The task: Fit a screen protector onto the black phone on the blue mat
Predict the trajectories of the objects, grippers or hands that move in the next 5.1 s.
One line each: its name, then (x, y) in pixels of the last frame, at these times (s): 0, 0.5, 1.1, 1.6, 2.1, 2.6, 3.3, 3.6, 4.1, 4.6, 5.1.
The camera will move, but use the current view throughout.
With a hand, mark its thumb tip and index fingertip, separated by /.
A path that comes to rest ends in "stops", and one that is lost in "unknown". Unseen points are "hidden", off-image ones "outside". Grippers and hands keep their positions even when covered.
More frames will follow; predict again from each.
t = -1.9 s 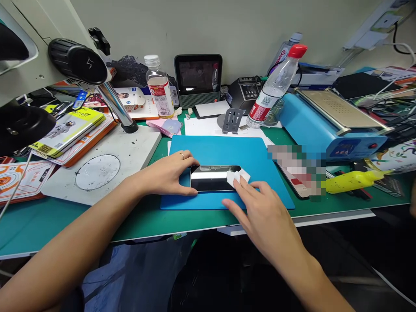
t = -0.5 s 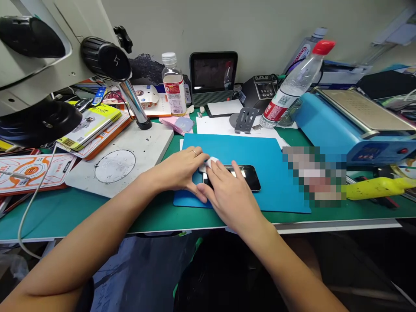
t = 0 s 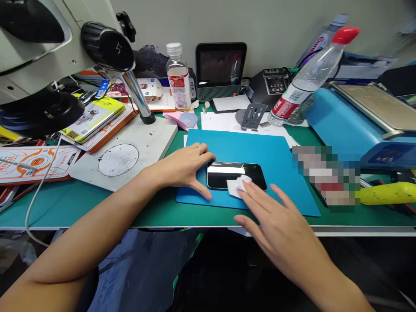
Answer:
black smartphone: (236, 176) (236, 176) (236, 176) (236, 176) (236, 176) (236, 175) (241, 167) (241, 167) (233, 165) (228, 163) (229, 164)
white cleaning wipe: (238, 185) (239, 181) (300, 175) (287, 135) (246, 161) stops
left hand: (213, 200)/(214, 162) (213, 196)/(213, 163) (223, 180)/(221, 162) (230, 193)/(223, 163) (222, 196)/(223, 164) (220, 188)/(222, 163) (238, 180)/(229, 142) (241, 181)/(234, 138) (238, 190)/(234, 128) (242, 196)/(240, 127) (242, 194)/(243, 127)
right hand: (237, 216)/(235, 190) (238, 214)/(244, 185) (252, 178)/(238, 172) (249, 151)/(241, 155) (269, 170)/(262, 169) (252, 189)/(253, 156) (253, 187)/(252, 156) (252, 188)/(251, 157) (236, 166)/(225, 131) (231, 173)/(217, 150) (235, 173)/(218, 157)

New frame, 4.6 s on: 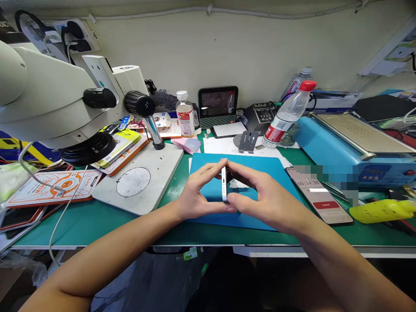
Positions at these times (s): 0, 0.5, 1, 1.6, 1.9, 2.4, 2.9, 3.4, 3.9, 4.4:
left hand: (237, 213)/(231, 158) (237, 211)/(233, 159) (237, 211)/(233, 158) (236, 210)/(231, 157) (236, 210)/(232, 158) (236, 210)/(231, 158) (235, 210)/(233, 160) (234, 210)/(232, 162) (232, 207)/(231, 167) (230, 201)/(228, 164)
right hand: (227, 193)/(216, 174) (231, 193)/(217, 180) (231, 193)/(214, 164) (230, 191)/(216, 178) (231, 192)/(214, 176) (232, 192)/(212, 172) (232, 194)/(211, 167) (231, 194)/(213, 165) (236, 190)/(229, 157) (232, 208)/(230, 175)

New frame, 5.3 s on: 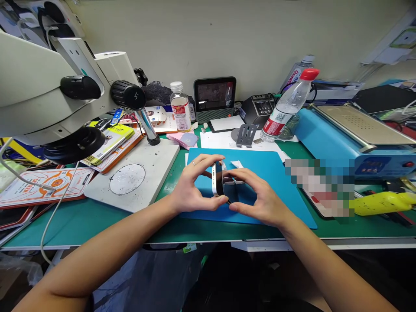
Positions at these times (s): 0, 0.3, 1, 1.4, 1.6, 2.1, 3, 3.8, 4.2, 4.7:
black smartphone: (219, 180) (219, 181) (219, 180) (225, 182) (227, 184) (234, 198) (233, 202) stops
white cleaning wipe: (237, 167) (237, 167) (237, 167) (237, 167) (237, 167) (237, 167) (237, 167) (246, 173) (249, 165) (244, 163)
clear glass screen protector: (229, 183) (229, 184) (228, 182) (273, 175) (272, 165) (249, 161) (227, 172) (225, 164) (229, 171) (227, 171)
left hand: (228, 198)/(228, 159) (229, 200)/(229, 159) (228, 197)/(227, 157) (225, 193)/(221, 161) (223, 194)/(219, 161) (215, 209)/(231, 178) (221, 186)/(222, 159) (214, 177)/(209, 153) (220, 184)/(219, 151) (219, 182)/(219, 153)
right hand: (228, 205)/(225, 174) (230, 205)/(226, 175) (230, 204)/(226, 175) (266, 187)/(260, 160) (274, 170)/(259, 155) (250, 174)/(250, 151) (232, 181)/(225, 155) (245, 171)/(244, 173) (253, 168)/(244, 166) (237, 187)/(235, 160)

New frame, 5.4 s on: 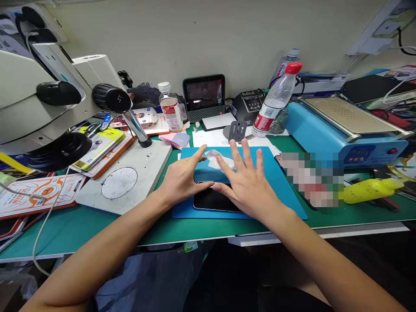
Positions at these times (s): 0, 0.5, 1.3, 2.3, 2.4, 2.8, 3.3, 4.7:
white cleaning wipe: (218, 160) (230, 155) (211, 173) (267, 165) (264, 167) (254, 169) (236, 206) (201, 185)
clear glass screen protector: (218, 169) (220, 168) (231, 170) (231, 172) (233, 174) (213, 159) (208, 160) (206, 153)
left hand: (212, 181)/(208, 143) (210, 179)/(210, 147) (211, 184)/(214, 153) (215, 189)/(214, 156) (215, 191)/(216, 158) (204, 171)/(198, 147) (201, 171)/(196, 150) (198, 165)/(194, 145)
right hand: (211, 184)/(215, 154) (222, 173)/(227, 148) (196, 193)/(197, 165) (267, 169)/(260, 168) (265, 170)/(261, 170) (257, 178)/(254, 180) (240, 215)/(238, 191) (181, 231)/(196, 188)

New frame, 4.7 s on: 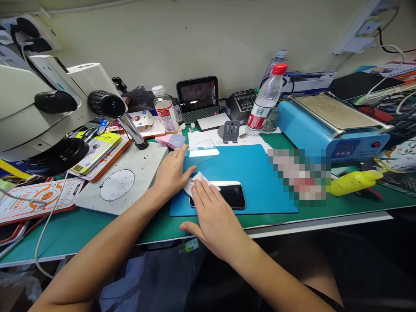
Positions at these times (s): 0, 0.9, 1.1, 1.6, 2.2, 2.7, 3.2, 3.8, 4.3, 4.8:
white cleaning wipe: (197, 184) (195, 191) (217, 191) (230, 193) (227, 200) (223, 191) (221, 204) (219, 209) (219, 209) (224, 203)
clear glass screen protector: (202, 153) (202, 154) (203, 154) (204, 155) (206, 155) (207, 156) (207, 156) (208, 158) stops
right hand: (178, 228)/(192, 187) (179, 232)/(188, 193) (195, 230)/(212, 192) (212, 219)/(228, 195) (209, 228)/(226, 201) (195, 241)/(208, 201) (203, 245)/(212, 209) (200, 245)/(218, 199) (201, 244)/(219, 201) (203, 240)/(223, 195)

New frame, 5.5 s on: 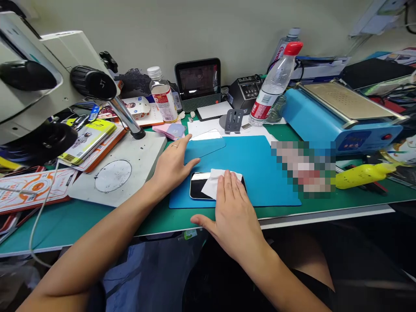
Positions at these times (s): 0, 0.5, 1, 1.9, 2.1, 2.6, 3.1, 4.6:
white cleaning wipe: (218, 183) (192, 187) (226, 199) (196, 193) (216, 199) (233, 211) (277, 159) (248, 161)
clear glass screen protector: (205, 144) (207, 142) (207, 145) (209, 145) (209, 145) (215, 151) (220, 155) (221, 184)
left hand: (197, 158)/(192, 135) (197, 158)/(191, 135) (197, 160)/(191, 136) (198, 160)/(194, 137) (198, 160)/(193, 137) (204, 166)/(202, 140) (207, 170)/(206, 143) (195, 201)/(197, 174)
right hand: (191, 217)/(222, 175) (169, 238)/(188, 178) (217, 243)/(223, 195) (182, 248)/(194, 191) (209, 242)/(214, 197) (244, 222)/(227, 209) (285, 164)/(277, 157) (239, 199)/(235, 168)

